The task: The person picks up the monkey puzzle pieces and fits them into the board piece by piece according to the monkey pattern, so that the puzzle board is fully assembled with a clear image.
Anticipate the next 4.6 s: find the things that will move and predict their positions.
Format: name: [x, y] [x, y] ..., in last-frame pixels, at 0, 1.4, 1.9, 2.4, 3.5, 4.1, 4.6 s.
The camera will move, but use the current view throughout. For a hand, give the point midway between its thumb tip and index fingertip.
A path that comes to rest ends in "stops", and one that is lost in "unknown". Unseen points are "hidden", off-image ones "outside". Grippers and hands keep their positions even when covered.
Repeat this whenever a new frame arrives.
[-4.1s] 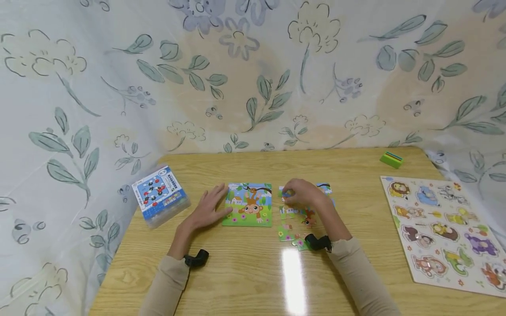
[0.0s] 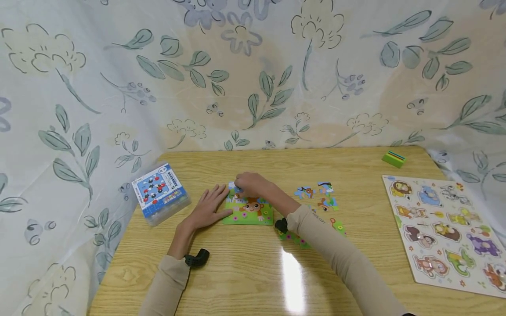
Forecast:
right hand: [240, 194] [237, 192] [238, 192] [251, 187] [304, 183] [304, 186] [303, 191]

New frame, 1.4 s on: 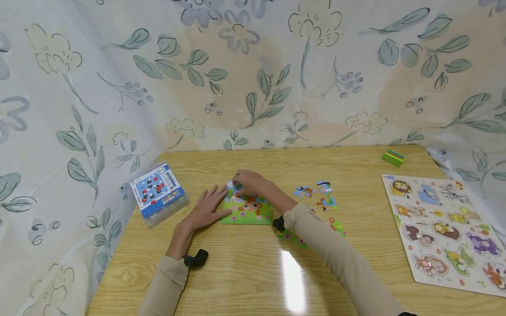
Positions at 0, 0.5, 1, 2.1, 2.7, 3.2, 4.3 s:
right hand: [236, 191] [236, 191] [249, 186] [303, 183] [303, 186] [301, 190] [300, 190]

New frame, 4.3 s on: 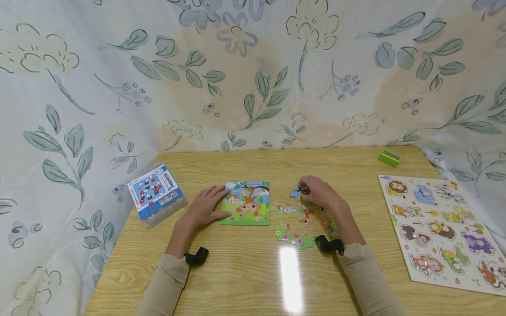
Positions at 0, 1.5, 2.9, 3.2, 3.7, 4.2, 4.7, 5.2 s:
puzzle edge piece with branch and monkey legs: [298, 193] [274, 187] [244, 187] stops
right hand: [301, 194] [273, 187] [247, 187] [246, 189] [245, 189] [245, 191] stops

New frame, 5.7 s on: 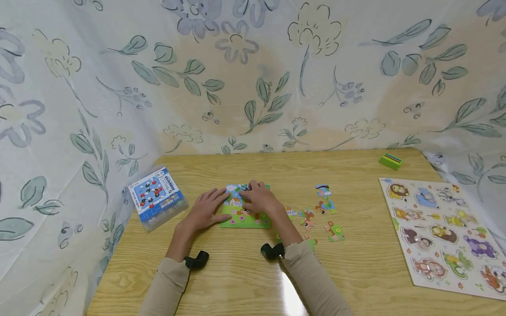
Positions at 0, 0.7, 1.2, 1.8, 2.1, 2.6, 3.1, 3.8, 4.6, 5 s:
right hand: [241, 198] [240, 199] [240, 199] [241, 199] [250, 194] [308, 189] [330, 193] [332, 194] [328, 195] [325, 195]

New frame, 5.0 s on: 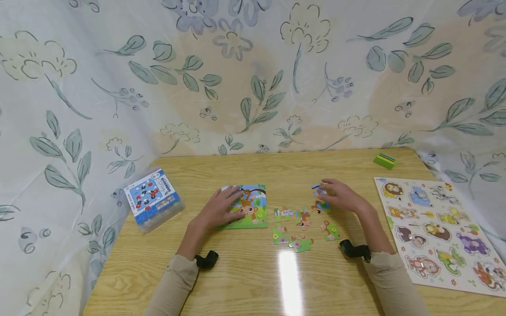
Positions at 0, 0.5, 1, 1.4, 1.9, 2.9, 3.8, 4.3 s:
puzzle corner piece with dark curved branch: [319, 190] [318, 189] [319, 189] [323, 189] [329, 189] [326, 187] [306, 187] [285, 189]
right hand: [321, 193] [319, 196] [321, 195] [326, 194] [331, 196] [328, 191] [307, 189] [287, 190]

